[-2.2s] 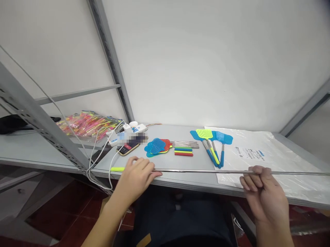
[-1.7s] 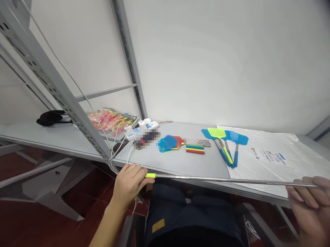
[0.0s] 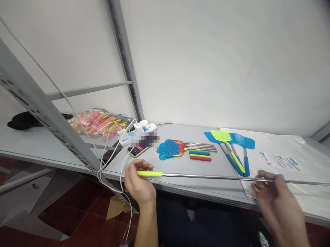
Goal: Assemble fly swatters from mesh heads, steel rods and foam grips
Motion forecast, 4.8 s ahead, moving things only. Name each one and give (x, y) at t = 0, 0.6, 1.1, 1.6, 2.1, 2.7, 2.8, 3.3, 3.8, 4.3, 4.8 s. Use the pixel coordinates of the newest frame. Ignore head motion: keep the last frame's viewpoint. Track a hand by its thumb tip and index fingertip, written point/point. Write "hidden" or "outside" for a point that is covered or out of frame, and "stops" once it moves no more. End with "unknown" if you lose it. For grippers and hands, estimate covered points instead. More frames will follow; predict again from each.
neon yellow fly swatter: (240, 178) (249, 174) (228, 167) (214, 172) (201, 168) (203, 166) (201, 165) (221, 144) (248, 140) (238, 144) (238, 147)
left hand: (134, 166)/(143, 163) (172, 164)/(172, 164) (155, 160)/(153, 160) (172, 163)/(169, 163) (160, 158)/(157, 159) (167, 161)/(166, 161) (168, 166)/(167, 164) (218, 178)/(215, 164) (191, 161)/(192, 154) (185, 158)/(186, 153) (185, 159)/(186, 156)
right hand: (274, 175)/(266, 178) (212, 169)/(203, 167) (265, 158)/(247, 154) (220, 165)/(206, 161) (247, 162)/(237, 156) (238, 162)/(234, 158) (237, 162)/(235, 159) (218, 159)/(210, 155) (253, 147)/(252, 141) (241, 147)/(238, 142) (238, 149)/(237, 146)

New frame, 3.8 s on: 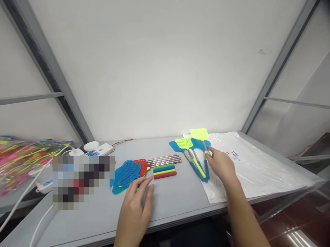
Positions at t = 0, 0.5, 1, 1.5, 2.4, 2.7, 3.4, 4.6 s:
neon yellow fly swatter: (205, 146) (199, 151) (199, 154) (195, 157) stops
blue mesh swatter head: (129, 172) (129, 172) (129, 172) (129, 172) (127, 176) (127, 180) (125, 182) (99, 190)
red foam grip: (165, 175) (165, 175) (165, 175) (165, 175) hidden hidden hidden (155, 167)
left hand: (152, 188)/(154, 178) (145, 187)/(147, 179) (145, 188)/(147, 182) (144, 187)/(147, 183) (119, 194)/(123, 184) (113, 201)/(121, 183) (115, 193)/(105, 180) (87, 200)/(75, 194)
right hand: (209, 153)/(208, 147) (201, 155)/(199, 149) (200, 157)/(199, 153) (200, 156)/(200, 152) (135, 191)/(139, 181) (138, 182)/(144, 184) (143, 176)/(144, 180) (157, 168)/(155, 166)

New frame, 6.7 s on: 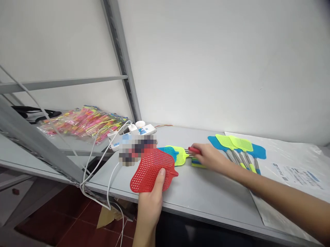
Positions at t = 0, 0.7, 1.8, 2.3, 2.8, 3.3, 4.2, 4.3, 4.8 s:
red mesh swatter head: (154, 171) (157, 166) (191, 178) stops
red foam grip: (194, 150) (198, 140) (210, 168) (203, 180) (205, 186) (214, 188) (227, 191) (227, 194) (225, 189)
telescopic steel rod: hidden (194, 137) (202, 176) (170, 162) (174, 166) (181, 165) (208, 174) stops
left hand: (162, 169)/(163, 166) (162, 167)/(164, 164) (193, 176)/(190, 163) (168, 161)/(168, 158) (176, 166)/(175, 163) (185, 165)/(184, 163) (212, 167)/(218, 161) (203, 162)/(218, 169) (200, 161)/(213, 180)
right hand: (191, 153)/(193, 158) (200, 143)/(202, 141) (202, 172)/(194, 164) (196, 181)/(192, 181) (198, 189)/(194, 191) (205, 190)/(203, 195) (215, 195)/(219, 201) (217, 201)/(219, 205) (226, 192)/(215, 200)

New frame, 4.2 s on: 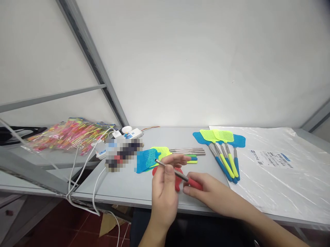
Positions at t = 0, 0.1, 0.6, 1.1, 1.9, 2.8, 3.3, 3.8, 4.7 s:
red mesh swatter head: (175, 178) (175, 178) (175, 178) (168, 175) (166, 186) (216, 135) (220, 137) (220, 137) (210, 139)
red foam grip: (195, 184) (195, 187) (188, 183) (143, 196) (147, 230) hidden hidden hidden hidden
telescopic steel rod: (174, 172) (172, 171) (172, 172) (132, 153) (151, 182) (186, 163) stops
left hand: (170, 165)/(181, 158) (161, 162)/(178, 166) (163, 161)/(177, 176) (131, 142)/(138, 152) (151, 172)/(158, 181) (190, 165)/(193, 171) (187, 165)/(189, 167) (186, 167)/(189, 164) (186, 168)/(186, 177)
right hand: (183, 189)/(189, 194) (184, 194)/(189, 197) (189, 185)/(183, 194) (177, 180)/(177, 170) (163, 184)/(170, 181) (215, 141)/(210, 146) (215, 143)/(210, 154) (216, 143)/(209, 141) (205, 147)/(200, 151)

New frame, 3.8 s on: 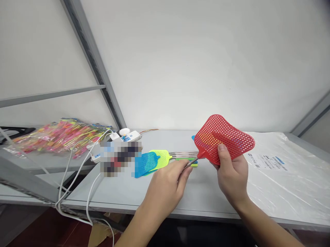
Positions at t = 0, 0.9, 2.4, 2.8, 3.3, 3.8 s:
red mesh swatter head: (223, 140) (213, 142) (255, 125) (272, 120) outside outside
telescopic steel rod: (189, 165) (188, 166) (203, 159) (207, 158) (220, 154) (229, 150)
left hand: (190, 170)/(192, 166) (190, 171)/(189, 180) (184, 173)/(183, 183) (185, 176)/(185, 184) (168, 176)/(165, 187) (172, 176)/(168, 189)
right hand: (220, 145)/(213, 143) (209, 149)/(204, 154) (231, 137)/(244, 152) (213, 148)/(207, 154) (263, 127)/(253, 137) (225, 145)/(215, 153)

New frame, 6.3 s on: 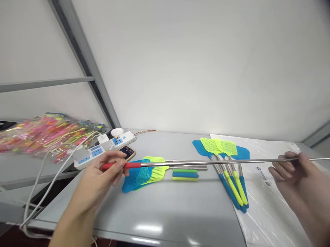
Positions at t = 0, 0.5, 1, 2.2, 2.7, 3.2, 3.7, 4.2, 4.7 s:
red mesh swatter head: hidden hidden hidden (255, 142) (222, 148) (274, 143) (221, 124) (220, 138) (217, 140)
red foam grip: (121, 166) (130, 158) (102, 166) (175, 151) (149, 154) (210, 174) (245, 165) (234, 166) hidden
telescopic steel rod: (232, 162) (211, 158) (208, 167) (208, 150) (180, 155) (233, 164) (235, 149) (229, 156) (224, 158)
left hand: (125, 161)/(124, 158) (120, 154)/(126, 152) (89, 164)/(93, 161) (161, 144)/(166, 151) (139, 148)/(144, 157) (202, 173)/(196, 184) (235, 181)/(238, 193) (189, 173)/(192, 177) (188, 176)/(191, 181)

